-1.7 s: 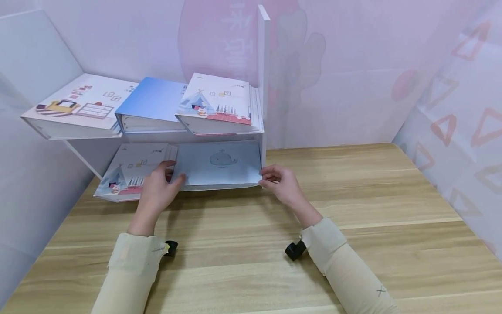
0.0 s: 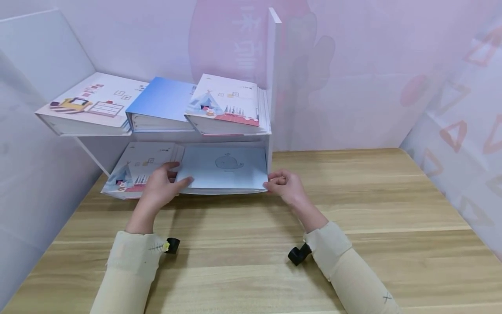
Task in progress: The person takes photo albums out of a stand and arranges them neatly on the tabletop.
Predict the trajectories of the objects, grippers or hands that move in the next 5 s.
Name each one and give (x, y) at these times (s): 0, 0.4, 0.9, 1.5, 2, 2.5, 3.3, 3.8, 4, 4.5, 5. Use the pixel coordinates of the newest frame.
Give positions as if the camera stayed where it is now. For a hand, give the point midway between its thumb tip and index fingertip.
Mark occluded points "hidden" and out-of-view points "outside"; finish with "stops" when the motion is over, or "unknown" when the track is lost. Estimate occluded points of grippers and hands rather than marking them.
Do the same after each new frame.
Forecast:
left hand: (179, 171) (180, 173) (180, 174) (180, 173) (179, 173) (178, 172) (173, 169) (168, 167) (169, 169) (170, 175) (167, 179)

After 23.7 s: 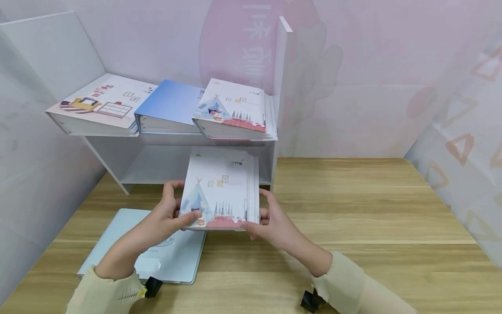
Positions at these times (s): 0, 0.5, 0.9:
white album with teepee cover: (221, 189) (228, 196) (233, 203)
left hand: (188, 198) (195, 205) (199, 213)
right hand: (243, 205) (249, 212) (252, 220)

